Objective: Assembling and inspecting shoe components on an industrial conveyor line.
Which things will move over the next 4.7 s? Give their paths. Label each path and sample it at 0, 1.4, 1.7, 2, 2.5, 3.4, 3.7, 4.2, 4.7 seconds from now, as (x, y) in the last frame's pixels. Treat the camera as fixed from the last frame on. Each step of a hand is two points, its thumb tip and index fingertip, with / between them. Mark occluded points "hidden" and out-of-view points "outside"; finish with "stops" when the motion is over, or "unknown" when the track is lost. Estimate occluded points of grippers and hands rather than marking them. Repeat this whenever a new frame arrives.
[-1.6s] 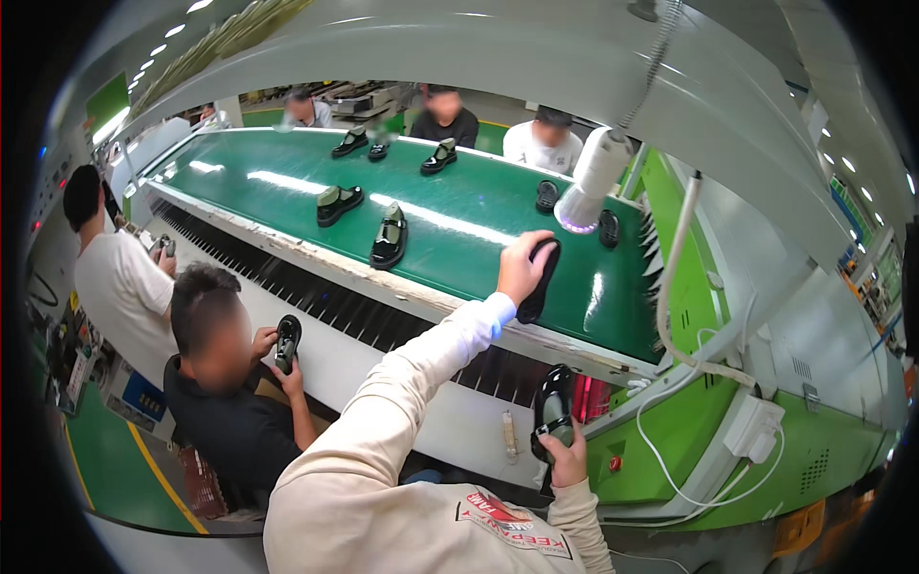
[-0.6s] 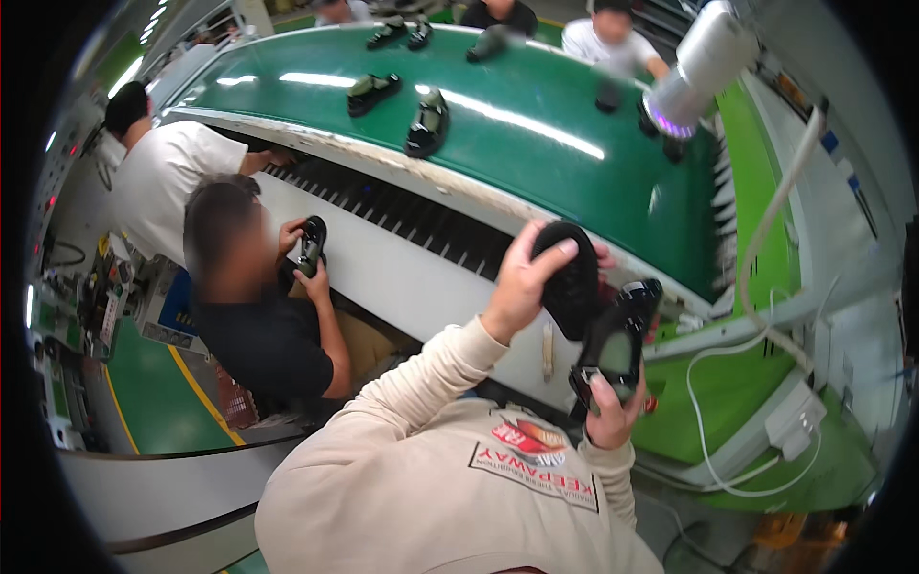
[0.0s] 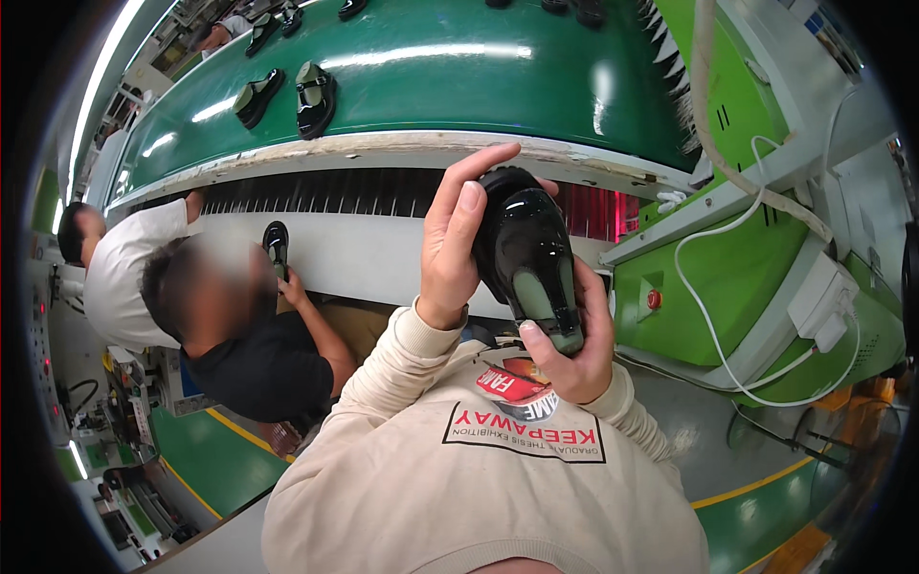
black patent shoe on green last: (534, 265) (510, 273) (494, 281) (464, 236) (411, 176) (414, 175) (422, 174) (427, 171) (455, 189)
black rubber sole: (491, 237) (458, 220) (460, 227) (431, 200) (384, 147) (379, 155) (388, 153) (392, 152) (416, 162)
left hand: (469, 181)/(509, 145) (509, 243)/(501, 171) (495, 296)/(464, 157) unknown
right hand: (527, 328)/(561, 251) (514, 337)/(556, 237) (507, 332)/(524, 230) (466, 293)/(464, 190) (412, 228)/(420, 142) (416, 215)/(424, 146) (427, 213)/(434, 147) (434, 204)/(441, 145) (460, 239)/(465, 162)

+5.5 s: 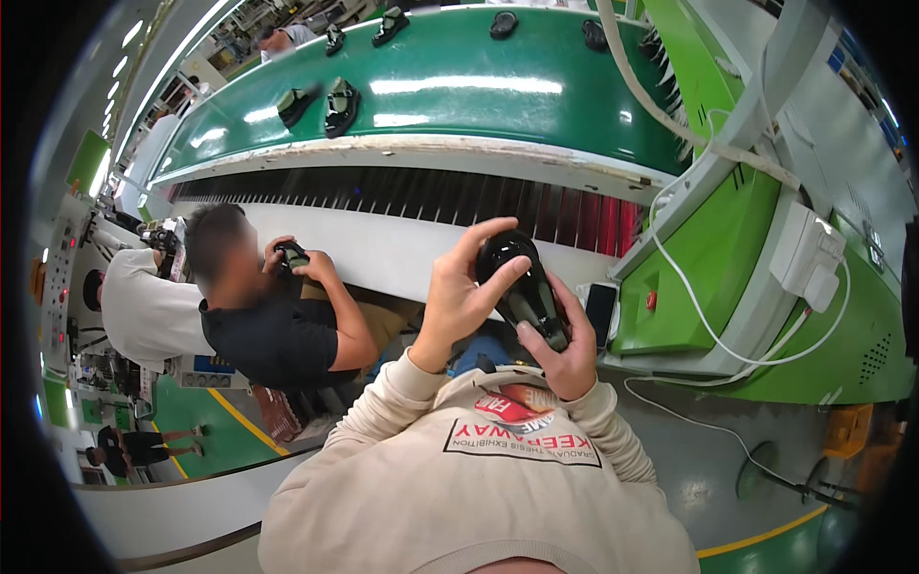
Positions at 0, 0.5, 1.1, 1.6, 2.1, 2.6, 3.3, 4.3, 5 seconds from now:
black patent shoe on green last: (526, 290) (523, 270) (492, 280) (480, 312) (474, 320) (476, 315) (476, 317) (433, 350) (437, 360)
black rubber sole: (494, 255) (497, 262) (471, 275) (467, 308) (455, 308) (455, 305) (455, 313) (446, 333) (453, 350)
left hand: (523, 263)/(512, 222) (496, 258)/(492, 240) (467, 275)/(465, 260) (447, 310)/(441, 293) (449, 318)/(445, 296) (452, 314)/(449, 296) (449, 305)/(451, 299) (417, 323)/(420, 305) (425, 330)/(434, 314)
right hand: (524, 327)/(545, 274) (531, 284)/(532, 256) (499, 299)/(506, 268) (511, 317)/(500, 303) (479, 335)/(487, 304) (480, 330)/(488, 301) (479, 337)/(495, 305) (455, 329)/(454, 313) (452, 340)/(452, 332)

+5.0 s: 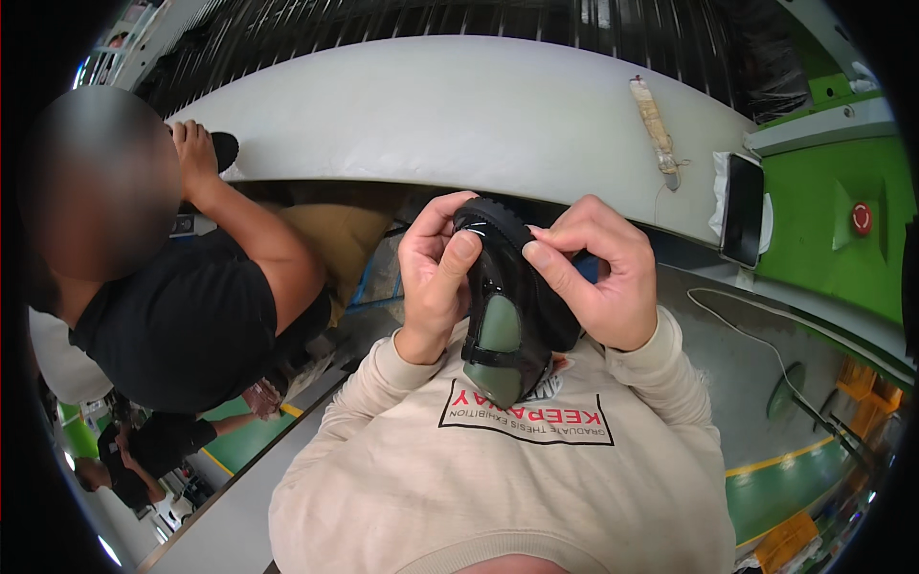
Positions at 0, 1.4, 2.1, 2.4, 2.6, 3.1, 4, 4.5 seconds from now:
black patent shoe on green last: (503, 309) (615, 148) (618, 155) (630, 155) (631, 156) (650, 157) (555, 193) (531, 211)
black rubber sole: (540, 280) (666, 142) (661, 149) (669, 149) (667, 151) (674, 154) (576, 180) (549, 173)
left hand: (466, 241)/(476, 196) (630, 194)/(617, 107) (624, 204)/(603, 115) (625, 203)/(612, 112) (626, 202)/(613, 112) (645, 208)/(613, 130) (551, 212)/(543, 169) (552, 221)/(544, 139)
right hand: (532, 257)/(531, 237) (756, 124)/(616, 49) (696, 109)/(626, 87) (701, 114)/(629, 91) (700, 118)/(632, 96) (709, 120)/(642, 107) (540, 202)/(532, 131) (502, 233)/(522, 111)

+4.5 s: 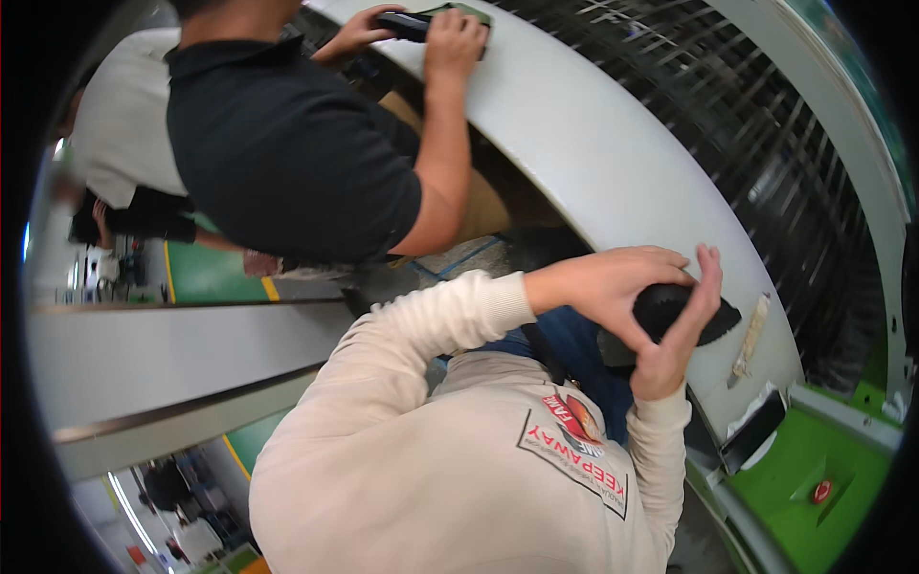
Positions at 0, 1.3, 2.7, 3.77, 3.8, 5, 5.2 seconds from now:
black patent shoe on green last: (646, 327) (681, 253) (701, 296) (699, 284) (700, 284) (715, 337) (714, 338)
black rubber sole: (681, 313) (666, 279) (698, 323) (679, 297) (679, 297) (687, 352) (687, 351)
left hand: (649, 343)/(690, 282) (648, 289)/(696, 219) (681, 324)/(717, 282) (662, 293)/(689, 248) (663, 293)/(689, 247) (669, 332)/(692, 273) (668, 334)/(692, 275)
right hand: (625, 331)/(704, 258) (683, 298)/(697, 283) (684, 322)/(726, 303) (675, 316)/(746, 285) (675, 316)/(746, 285) (677, 365)/(773, 338) (676, 365)/(770, 342)

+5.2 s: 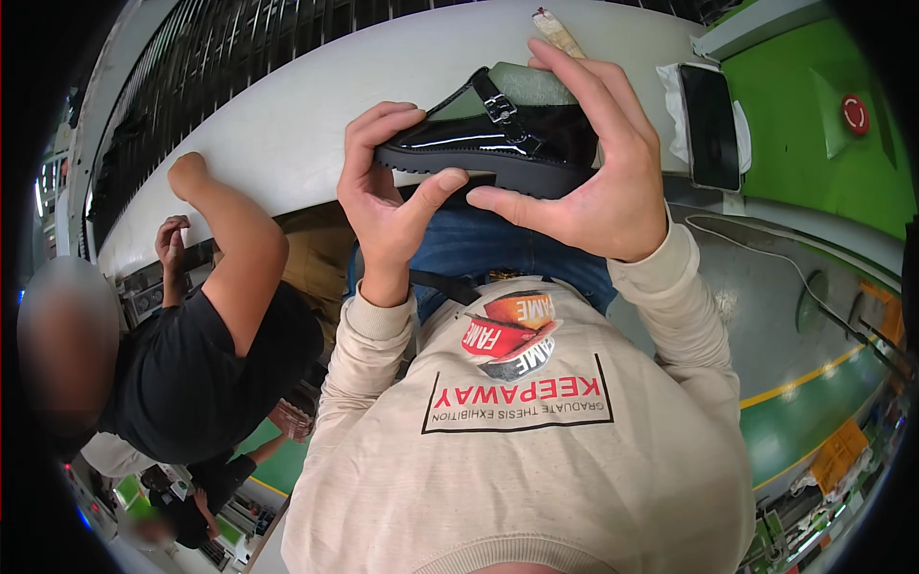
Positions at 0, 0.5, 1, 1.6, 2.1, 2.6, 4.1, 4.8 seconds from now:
black patent shoe on green last: (495, 123) (491, 107) (524, 75) (538, 79) (538, 82) (513, 93) (555, 198) (569, 213)
black rubber sole: (485, 168) (501, 147) (529, 116) (546, 123) (552, 126) (525, 108) (520, 225) (505, 235)
knife with tape-wrapped handle: (559, 34) (559, 34) outside (582, 49) (584, 59) (543, 39) (603, 66) (603, 66)
left hand: (464, 175)/(415, 113) (477, 156)/(480, 42) (513, 140)/(486, 30) (530, 148)/(488, 66) (535, 161)/(492, 69) (537, 167)/(484, 72) (332, 134)/(477, 149) (358, 77)/(485, 94)
right hand: (493, 191)/(536, 48) (487, 150)/(498, 45) (587, 1)/(587, 2) outside/(581, 11) outside/(575, 31) outside/(547, 33) (643, 191)/(595, 142) (574, 309)/(602, 192)

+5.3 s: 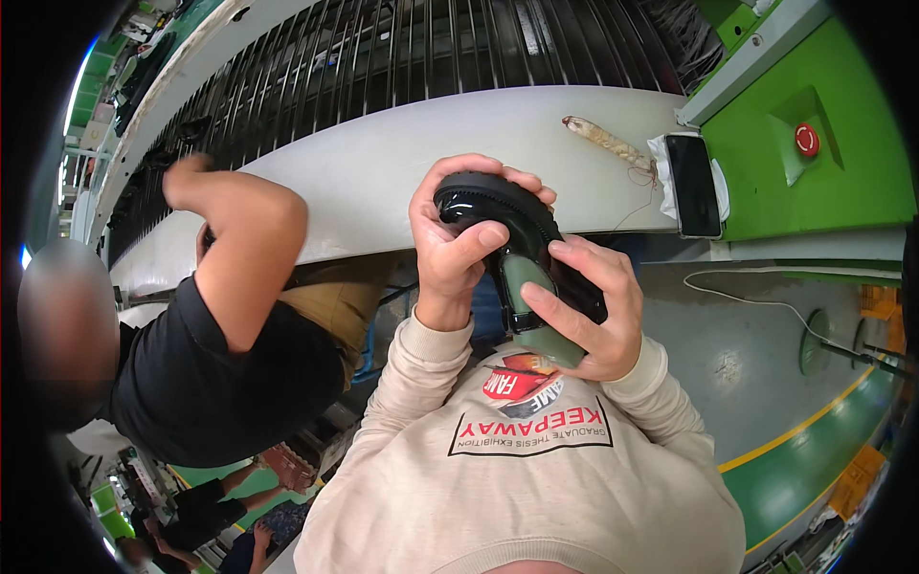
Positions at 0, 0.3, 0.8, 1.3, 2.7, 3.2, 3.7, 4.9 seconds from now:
black patent shoe on green last: (517, 270) (515, 271) (498, 291) (482, 366) outside outside stops
black rubber sole: (537, 224) (528, 222) (504, 239) (480, 296) outside outside stops
left hand: (496, 228)/(497, 163) (467, 215)/(471, 158) (387, 211)/(415, 173) (369, 292)/(447, 219) (461, 180)/(463, 180) (452, 209)/(453, 215) (441, 217)/(442, 220) (214, 297)/(411, 270)
right hand: (522, 329)/(524, 288) (520, 326)/(556, 256) (517, 325)/(597, 209) (530, 355)/(544, 314) outside unknown

